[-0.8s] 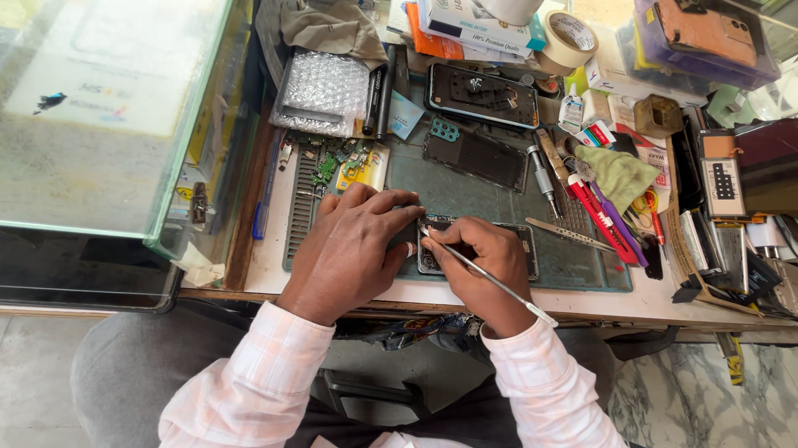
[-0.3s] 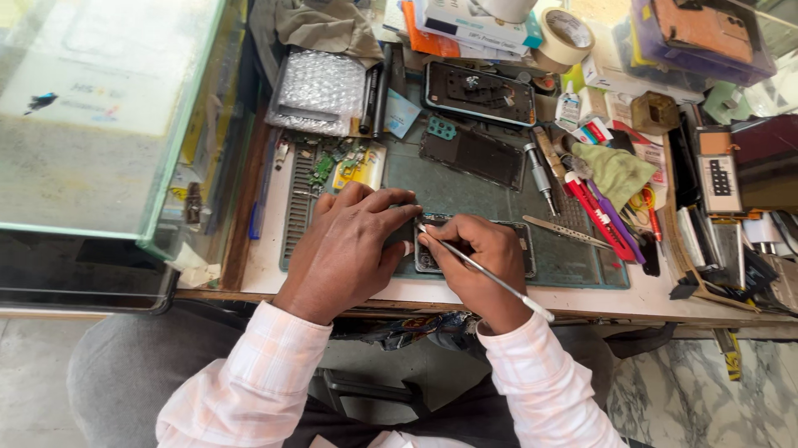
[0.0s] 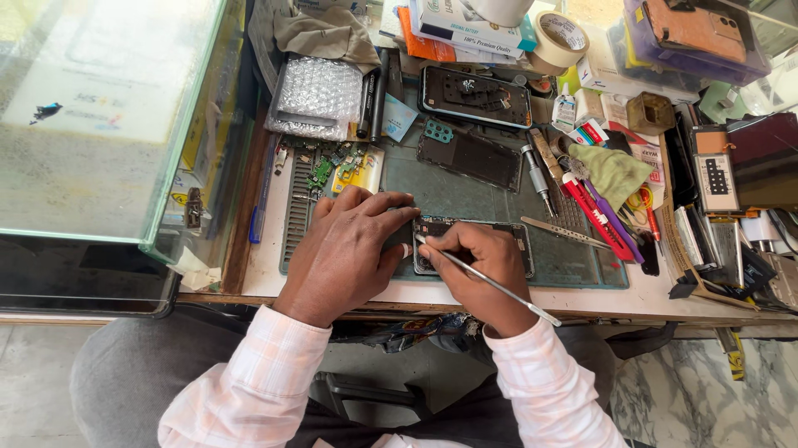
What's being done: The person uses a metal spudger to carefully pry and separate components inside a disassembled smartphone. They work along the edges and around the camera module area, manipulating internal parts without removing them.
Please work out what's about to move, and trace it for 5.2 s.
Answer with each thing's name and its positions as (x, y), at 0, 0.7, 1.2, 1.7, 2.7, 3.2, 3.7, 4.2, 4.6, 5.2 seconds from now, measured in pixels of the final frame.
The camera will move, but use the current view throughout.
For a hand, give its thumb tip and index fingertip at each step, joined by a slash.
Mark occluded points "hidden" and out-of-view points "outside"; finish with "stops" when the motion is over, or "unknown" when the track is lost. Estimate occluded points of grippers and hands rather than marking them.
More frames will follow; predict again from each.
thin metal spudger: (489, 280) (502, 275) (499, 280) (507, 279) (490, 284) (480, 278) (487, 280) (485, 282) (477, 278) (487, 270)
left hand: (397, 251)/(414, 213) (406, 241)/(399, 227) (413, 228)/(400, 230) (401, 316)/(394, 312) (408, 286)/(401, 205) (415, 278)/(410, 212) stops
right hand: (421, 246)/(430, 244) (440, 236)/(448, 239) (438, 240)/(447, 241) (447, 237)/(454, 236) (440, 260)/(449, 257) (432, 252)/(442, 251) (432, 250)/(442, 249) (432, 249)/(444, 248) (430, 243)/(437, 243) (430, 244)/(435, 242)

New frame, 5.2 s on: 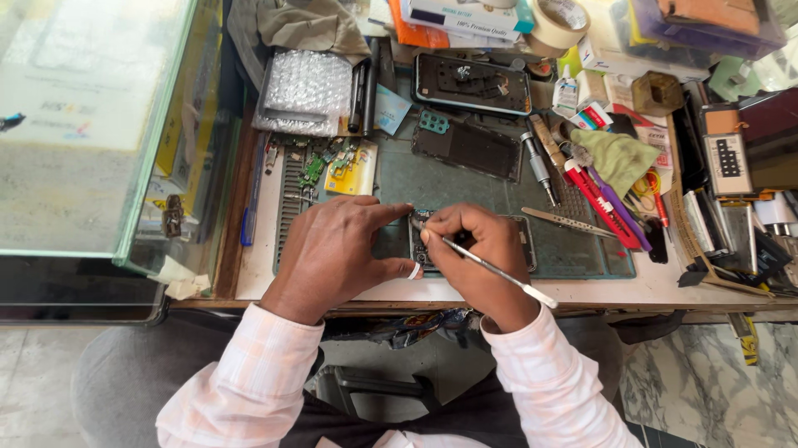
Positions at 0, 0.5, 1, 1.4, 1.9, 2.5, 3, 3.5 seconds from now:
thin metal spudger: (486, 264) (501, 215) (494, 195) (495, 193) (486, 196) (500, 194) (498, 200) (477, 198)
right hand: (428, 239)/(433, 237) (430, 227)/(436, 229) (429, 233)/(434, 233) (430, 220)/(432, 221) (430, 229)/(432, 228) (432, 224)/(434, 221) (431, 226)/(436, 224) (428, 245)/(428, 245)

